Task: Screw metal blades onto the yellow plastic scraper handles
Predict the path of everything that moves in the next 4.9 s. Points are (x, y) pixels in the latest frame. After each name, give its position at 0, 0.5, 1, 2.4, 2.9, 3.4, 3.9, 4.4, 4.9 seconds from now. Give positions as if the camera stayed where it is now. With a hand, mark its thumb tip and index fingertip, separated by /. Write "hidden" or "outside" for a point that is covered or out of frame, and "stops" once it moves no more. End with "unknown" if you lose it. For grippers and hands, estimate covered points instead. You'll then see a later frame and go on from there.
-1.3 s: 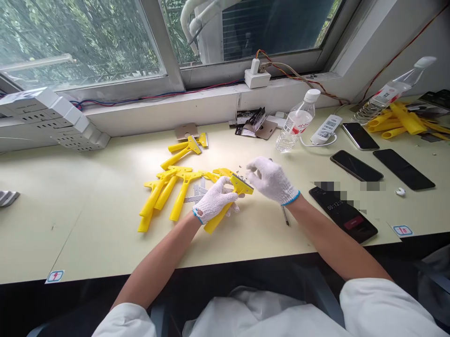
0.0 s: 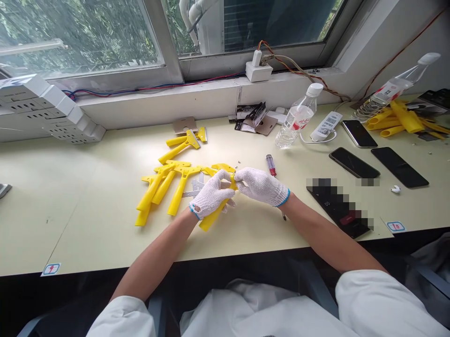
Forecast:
red-collared screwdriver: (274, 174) (274, 174) (274, 174) (274, 174) (273, 179) (291, 147) (282, 152) (269, 154) (258, 146)
metal scraper blade: hidden hidden hidden (237, 179) (234, 177) (230, 177) (226, 175) stops
left hand: (236, 194)/(232, 186) (234, 198)/(232, 189) (240, 196)/(239, 189) (240, 195)/(238, 193) (241, 192)/(238, 196) (238, 190)/(229, 202) (237, 186)/(229, 196) (233, 185)/(230, 190) (234, 182)/(229, 188)
right hand: (240, 180)/(238, 182) (239, 184)/(238, 187) (239, 185)/(240, 189) (256, 172)/(248, 166) (260, 160)/(267, 154) (306, 134)/(301, 135) (290, 144)/(293, 141) (277, 154)/(280, 140) (274, 104)/(280, 114)

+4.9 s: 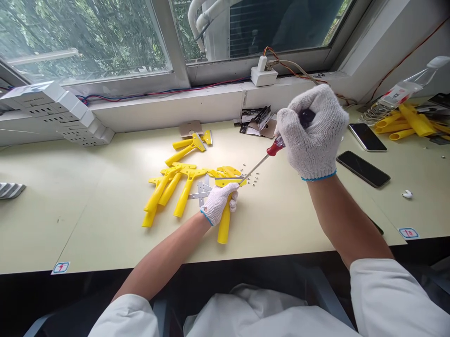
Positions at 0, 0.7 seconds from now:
left hand: (240, 185)/(234, 190) (237, 193)/(233, 194)
right hand: (282, 109)/(288, 119) (264, 110)/(281, 133)

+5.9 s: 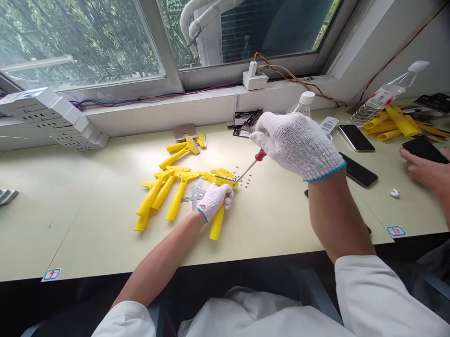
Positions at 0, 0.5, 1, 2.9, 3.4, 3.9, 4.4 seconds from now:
red-collared screwdriver: hidden (256, 159) (257, 162) hidden hidden hidden (263, 172)
metal scraper blade: (226, 179) (223, 178) (224, 178) (222, 177) (224, 178) (241, 181) (246, 181)

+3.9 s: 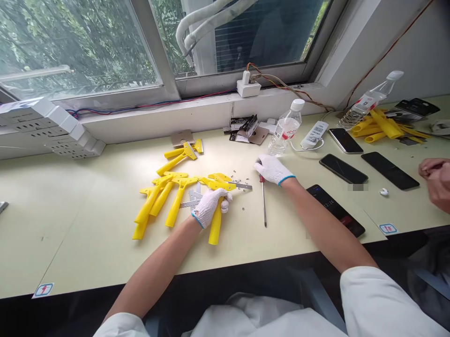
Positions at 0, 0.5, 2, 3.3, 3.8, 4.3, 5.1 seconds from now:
yellow plastic scraper handle: (217, 214) (218, 214) (219, 215) (215, 219) (213, 219) (154, 199) hidden
yellow plastic scraper handle: (176, 160) (176, 160) (176, 160) (176, 160) (176, 160) (176, 160) (181, 138)
left hand: (230, 194)/(229, 198) (230, 194)/(229, 198) (229, 195)/(230, 197) (229, 197)/(229, 199) (229, 197)/(229, 200) (160, 195)/(157, 183) (187, 147)/(184, 138)

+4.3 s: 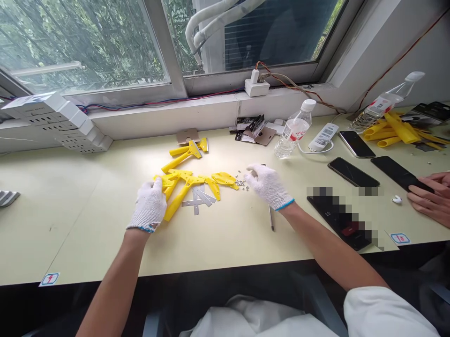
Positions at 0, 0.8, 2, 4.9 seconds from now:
red-collared screwdriver: (270, 208) (273, 170) (282, 167) hidden
yellow plastic scraper handle: (181, 158) (186, 136) (222, 219) (222, 220)
left hand: (163, 192)/(161, 180) (191, 145)/(189, 136) (237, 200)/(236, 201) (242, 206)/(238, 206)
right hand: (245, 175)/(248, 171) (274, 153)/(274, 156) (298, 152)/(304, 151) unknown

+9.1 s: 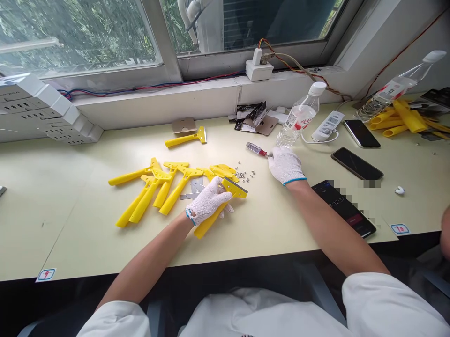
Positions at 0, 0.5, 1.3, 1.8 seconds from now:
yellow plastic scraper handle: (215, 212) (219, 221) (220, 224) (199, 199)
left hand: (236, 196)/(230, 190) (242, 203)/(233, 194) (247, 208)/(244, 210) (212, 176)/(209, 176)
right hand: (256, 157)/(261, 147) (235, 192)/(235, 196) (237, 199)/(236, 204) (248, 176)/(245, 178)

